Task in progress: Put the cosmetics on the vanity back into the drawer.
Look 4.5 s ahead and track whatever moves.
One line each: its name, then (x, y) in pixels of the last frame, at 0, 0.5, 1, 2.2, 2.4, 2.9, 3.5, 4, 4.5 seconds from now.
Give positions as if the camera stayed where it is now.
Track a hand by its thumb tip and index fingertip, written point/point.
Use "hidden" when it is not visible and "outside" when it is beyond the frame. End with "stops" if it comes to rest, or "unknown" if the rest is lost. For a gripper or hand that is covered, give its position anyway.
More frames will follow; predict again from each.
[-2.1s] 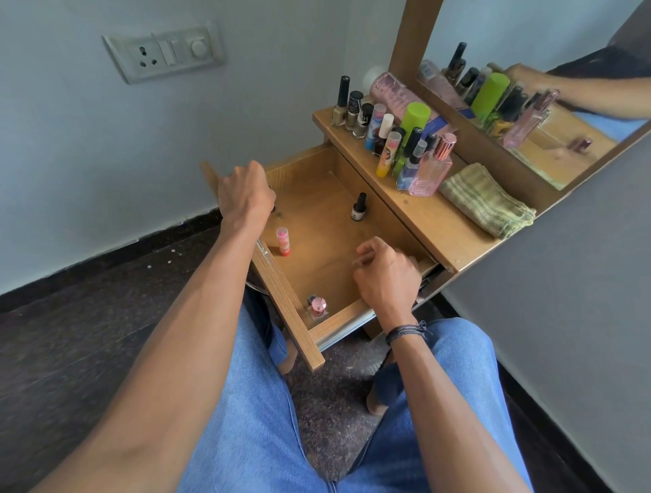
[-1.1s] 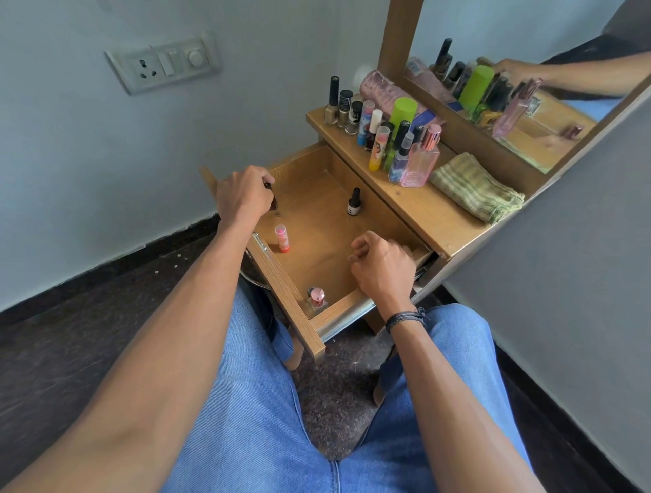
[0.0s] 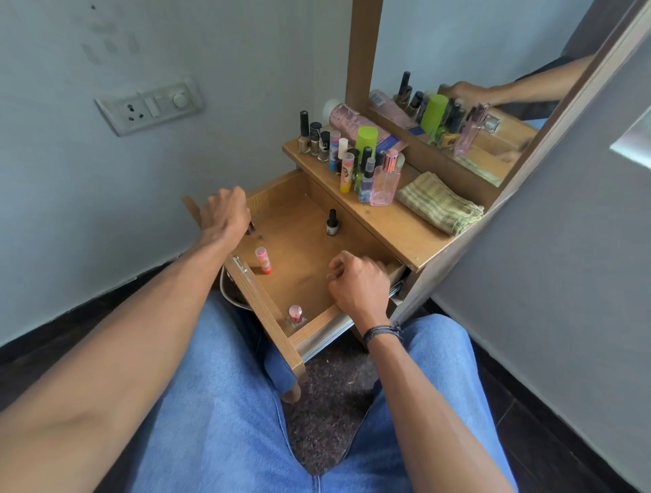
pink perfume bottle: (384, 182) (384, 182) (386, 180) (312, 272) (314, 291) (316, 297) (317, 307) stops
left hand: (241, 210)/(233, 210) (238, 212)/(233, 216) (213, 204)/(217, 187) (260, 225)/(266, 216) (270, 274)/(286, 272) (276, 305)/(302, 295) (279, 302)/(296, 296) (279, 305)/(297, 297) (286, 303)/(297, 290)
right hand: (337, 275)/(333, 269) (335, 272)/(330, 268) (378, 193)/(404, 158) (312, 283)/(312, 269) (320, 301)/(315, 286) (331, 298)/(316, 287) (335, 297)/(314, 307) (344, 294)/(314, 293) (367, 243)/(350, 234)

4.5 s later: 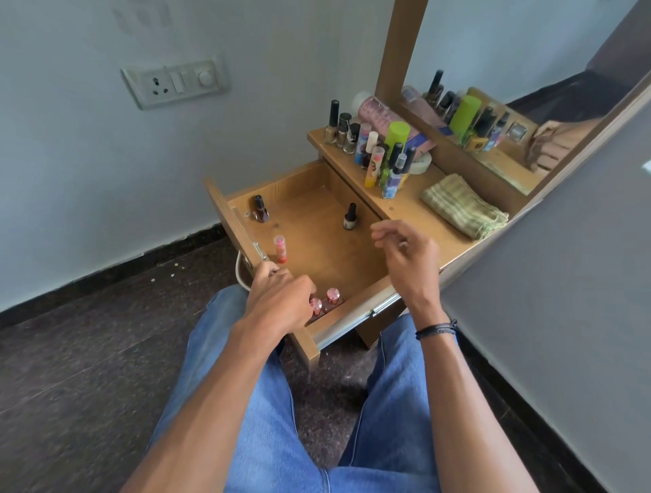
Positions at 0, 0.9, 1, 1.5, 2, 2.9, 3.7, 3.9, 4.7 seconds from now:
small blue spray bottle: (393, 179) (394, 177) (379, 192) (328, 279) (327, 290) (314, 294) (314, 294) (315, 293) (310, 299)
green nail polish with black cap: (389, 167) (389, 167) (389, 167) (389, 167) (389, 167) (389, 167) (389, 167) (390, 165) (402, 175)
orange nail polish with black cap: (406, 166) (406, 166) (406, 166) (406, 166) (406, 166) (406, 166) (406, 166) (404, 166) (417, 175)
left hand: (303, 292)/(314, 280) (298, 292)/(313, 288) (296, 281)/(317, 274) (290, 270)/(314, 251) (289, 280)/(320, 273) (292, 280)/(314, 274) (293, 280)/(313, 278) (293, 281)/(314, 278) (296, 266)/(319, 244)
right hand: (390, 240)/(373, 229) (384, 187)/(397, 184) (370, 203)/(382, 197) (340, 284)/(327, 278) (351, 288)/(322, 288) (353, 271)/(327, 265) (385, 166)/(403, 155) (387, 165)/(403, 164) (402, 171)/(408, 179)

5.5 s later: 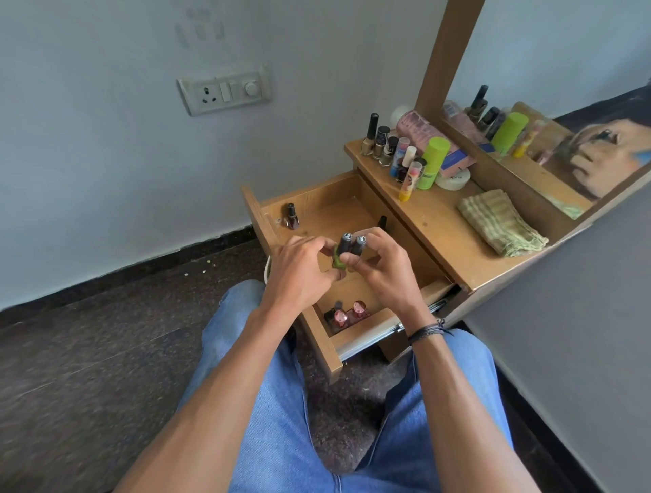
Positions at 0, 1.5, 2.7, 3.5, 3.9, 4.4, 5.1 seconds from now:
green nail polish with black cap: (341, 252) (306, 216) (294, 222) hidden hidden (275, 208) (275, 208)
orange nail polish with black cap: (355, 251) (330, 228) (308, 229) (301, 234) (295, 238) (289, 227) (285, 220)
left hand: (346, 269)/(337, 246) (311, 232)/(290, 221) (293, 231)/(295, 224) (291, 227)/(295, 216) (272, 219)/(284, 201) (265, 223)/(270, 188) (266, 221)/(270, 188)
right hand: (341, 256)/(345, 252) (320, 231)/(331, 233) (309, 241)/(308, 231) (312, 250)/(307, 239) (307, 251)/(307, 242) (293, 247)/(299, 234) (290, 237)/(297, 235)

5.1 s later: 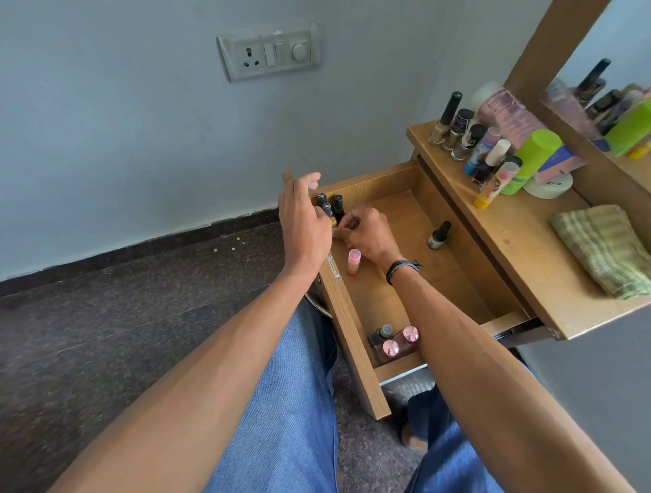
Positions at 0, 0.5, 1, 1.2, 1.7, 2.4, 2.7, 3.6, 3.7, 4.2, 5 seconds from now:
yellow lip balm with pink cap: (495, 185) (495, 185) (495, 185) (495, 185) (499, 181) (501, 191) (471, 203) (371, 282) (368, 284) (353, 287) (351, 278)
left hand: (308, 215)/(316, 178) (309, 214)/(316, 178) (312, 211)/(320, 177) (323, 210)/(331, 180) (363, 255)/(372, 240) (355, 260)/(368, 251) (349, 260)/(364, 261) (345, 249)/(364, 247) (345, 244)/(365, 245) (344, 253)/(363, 255) (340, 245)/(362, 259)
right hand: (331, 234)/(340, 233) (349, 230)/(355, 228) (510, 180)/(546, 195) (490, 184)/(535, 187) (484, 187)/(506, 194) (487, 200)/(498, 203) (460, 212)/(473, 214) (367, 292)/(374, 280) (366, 294)/(372, 283) (367, 296)/(362, 288) (352, 287)/(352, 278)

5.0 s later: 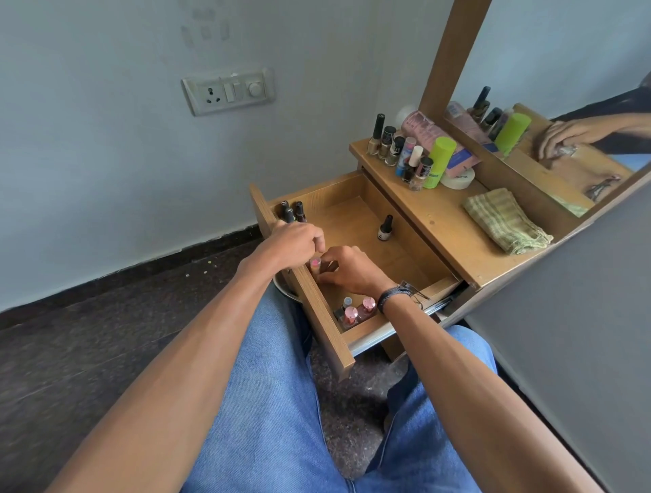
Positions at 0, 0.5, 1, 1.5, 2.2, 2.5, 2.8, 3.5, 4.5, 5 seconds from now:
lime green bottle: (438, 162) (438, 162) (438, 162) (438, 162) (438, 162) (441, 159) (441, 167) (427, 184) (392, 234) (393, 229)
glitter nail polish with wide dark cap: (421, 173) (421, 173) (421, 173) (421, 173) (421, 173) (429, 168) (427, 169) (362, 180) (336, 204) (334, 204)
left hand: (304, 241)/(322, 251) (302, 242)/(320, 248) (303, 240)/(319, 248) (314, 230)/(324, 239) (416, 183)/(410, 166) (423, 186)/(413, 172) (426, 186)/(415, 172) (369, 191)/(356, 186) (347, 214)/(335, 207) (346, 215)/(335, 208)
right hand: (318, 277)/(317, 270) (317, 279)/(318, 273) (317, 275)/(317, 271) (415, 182)/(412, 180) (438, 173)/(457, 147) (437, 173)/(456, 149) (434, 183)/(449, 163) (418, 193)/(436, 172) (396, 248)/(400, 248) (391, 244)/(394, 252)

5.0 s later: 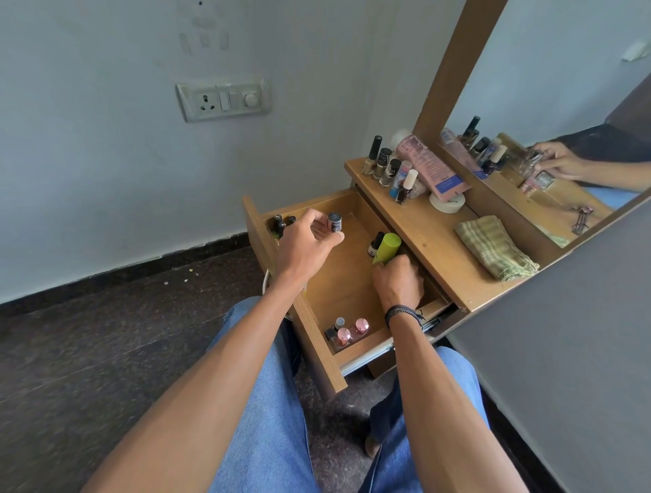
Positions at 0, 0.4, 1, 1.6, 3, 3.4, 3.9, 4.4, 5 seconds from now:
glitter nail polish with wide dark cap: (334, 225) (335, 227) (341, 240) (348, 250) (344, 263) (345, 251) (348, 210) (343, 207) hidden
left hand: (341, 234)/(331, 226) (342, 237)/(331, 229) (345, 244)/(335, 234) (319, 210)/(326, 222) (343, 259)/(349, 238) (343, 252)/(346, 241) (346, 213)/(346, 200) (337, 210)/(337, 201) (341, 199)/(342, 190)
right hand: (383, 263)/(385, 272) (370, 260)/(371, 270) (337, 259)/(346, 245) (345, 261)/(351, 252) (360, 278)/(352, 266) (366, 277)/(358, 268) (363, 277)/(353, 269) (359, 278)/(350, 269) (362, 247)/(358, 243)

